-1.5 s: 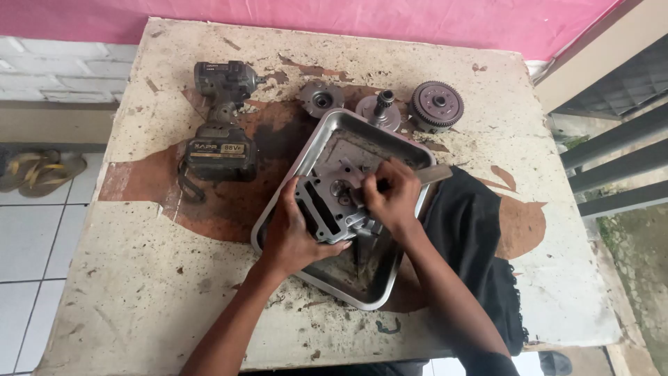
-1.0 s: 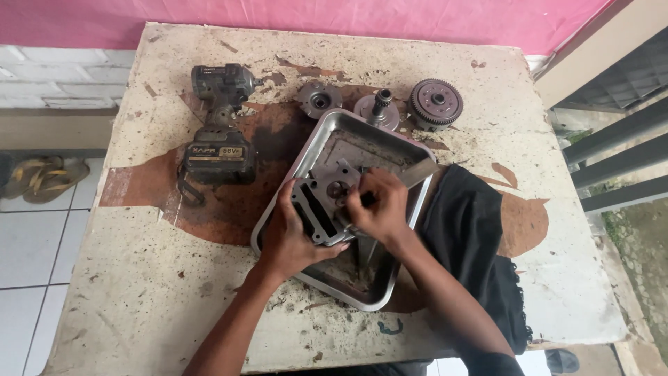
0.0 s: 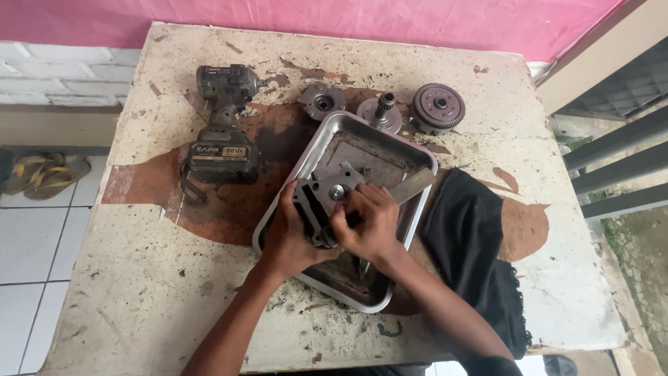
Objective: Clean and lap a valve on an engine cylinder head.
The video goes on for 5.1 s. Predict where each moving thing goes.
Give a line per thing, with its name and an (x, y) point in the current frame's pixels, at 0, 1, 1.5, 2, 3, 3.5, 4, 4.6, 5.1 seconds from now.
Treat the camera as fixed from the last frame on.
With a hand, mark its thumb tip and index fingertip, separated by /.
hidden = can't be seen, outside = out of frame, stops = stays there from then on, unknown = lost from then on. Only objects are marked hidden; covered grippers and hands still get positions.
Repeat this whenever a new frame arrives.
long flat metal scraper blade: (405, 189) (401, 189) (411, 192) (415, 187) (421, 183) (428, 181) (430, 179) (421, 181) (422, 181)
left hand: (341, 245)/(299, 179) (336, 221)/(299, 181) (340, 250)/(310, 184) stops
right hand: (335, 205)/(351, 218) (325, 209)/(345, 221) (332, 198)/(352, 213) (341, 194)/(360, 209) (348, 189)/(364, 202) (355, 183)/(373, 198) (357, 181)/(376, 194) (344, 193)/(367, 203) (349, 194)/(371, 204)

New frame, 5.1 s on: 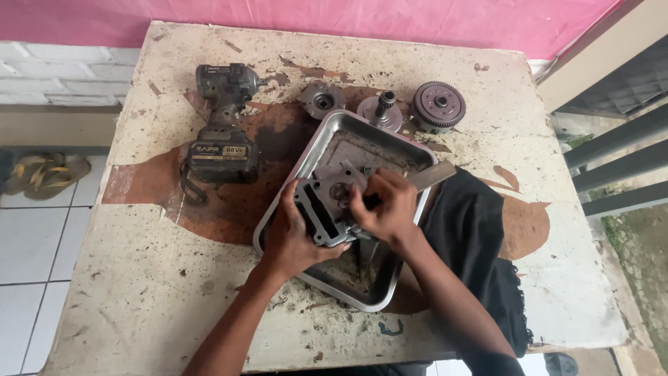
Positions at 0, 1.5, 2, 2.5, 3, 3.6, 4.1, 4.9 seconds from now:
long flat metal scraper blade: (424, 179) (440, 176) (437, 177) (444, 172) (442, 175) (437, 178) (436, 177) (417, 185)
right hand: (351, 192)/(373, 202) (376, 174)/(393, 189) (369, 177)/(387, 190) (376, 172)/(395, 187) (373, 174)/(392, 189) (366, 177)/(386, 192) (369, 174)/(387, 190) (343, 197)/(364, 213)

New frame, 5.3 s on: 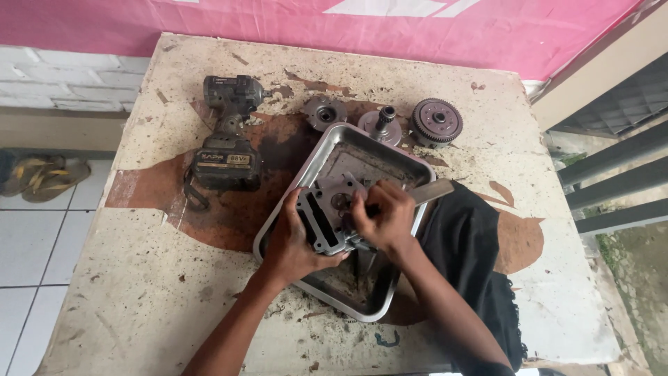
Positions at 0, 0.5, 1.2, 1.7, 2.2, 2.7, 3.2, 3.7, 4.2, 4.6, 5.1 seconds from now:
long flat metal scraper blade: (423, 194) (425, 191) (420, 195) (428, 194) (423, 194) (413, 200) (417, 196) (423, 193) (431, 190) (437, 189) (422, 190)
right hand: (356, 197)/(371, 213) (360, 189)/(378, 207) (354, 197)/(371, 215) (369, 185)/(383, 206) (354, 197)/(372, 212) (339, 215)/(358, 229) (346, 210)/(360, 221) (354, 203)/(369, 210) (363, 195)/(379, 208) (374, 189)/(390, 200) (358, 196)/(375, 208)

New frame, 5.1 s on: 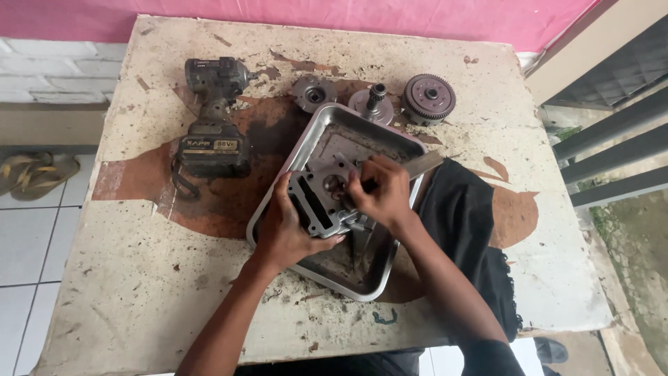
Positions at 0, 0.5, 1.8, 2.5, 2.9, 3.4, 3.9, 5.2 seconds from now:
long flat metal scraper blade: (415, 167) (410, 166) (419, 169) (402, 172) (405, 173) (418, 169) (425, 167) (400, 177)
right hand: (351, 176)/(369, 188) (343, 183)/(361, 192) (342, 178)/(367, 186) (326, 200)/(350, 204) (332, 194)/(354, 201) (347, 182)/(366, 189) (355, 174)/(376, 183) (323, 198)/(348, 206)

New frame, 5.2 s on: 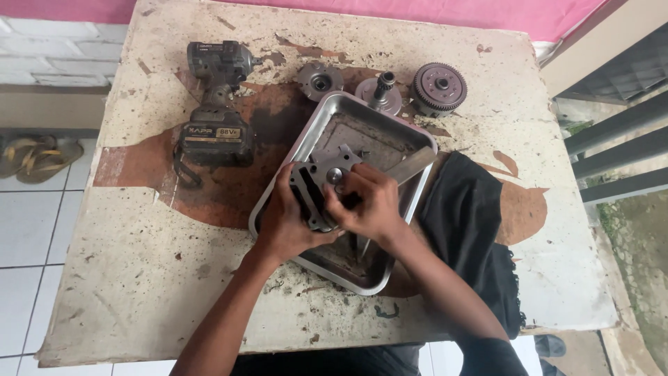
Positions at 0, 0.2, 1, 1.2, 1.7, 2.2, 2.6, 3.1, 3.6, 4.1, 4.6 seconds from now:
long flat metal scraper blade: (405, 170) (433, 163) (411, 177) (416, 165) (421, 170) (410, 164) (409, 165) (408, 163) (417, 160) (422, 149) (436, 158)
right hand: (325, 190)/(351, 198) (363, 158)/(383, 173) (334, 179)/(352, 199) (345, 171)/(364, 187) (336, 174)/(351, 188) (337, 185)/(346, 193) (333, 188)/(344, 202) (337, 186)/(347, 205) (345, 177)/(355, 189) (366, 177)/(363, 172) (369, 167)/(382, 169)

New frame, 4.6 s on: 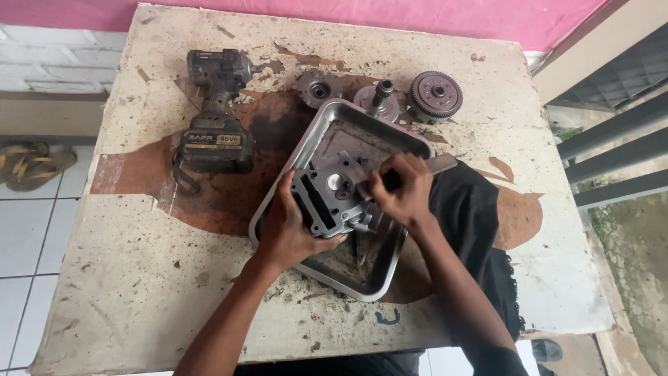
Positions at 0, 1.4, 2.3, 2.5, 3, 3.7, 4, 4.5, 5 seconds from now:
aluminium engine cylinder head: (330, 195) (347, 220) (344, 213) (340, 208) (329, 197) stops
long flat metal scraper blade: (436, 165) (446, 176) (446, 179) (447, 176) (431, 195) (443, 179) (420, 186) stops
left hand: (342, 238)/(298, 171) (322, 253)/(319, 201) (329, 241)/(310, 193) (332, 241)/(306, 186) (337, 239)/(294, 179) (341, 238)/(287, 172) (353, 235)/(294, 172) (345, 235)/(294, 177) (345, 237)/(294, 178)
right hand: (370, 173)/(383, 175) (409, 169)/(401, 179) (404, 166)/(402, 180) (401, 168)/(402, 176) (348, 198)/(371, 203) (363, 179)/(387, 182) (334, 189)/(358, 191) (345, 191)/(362, 194) (348, 182)/(364, 190)

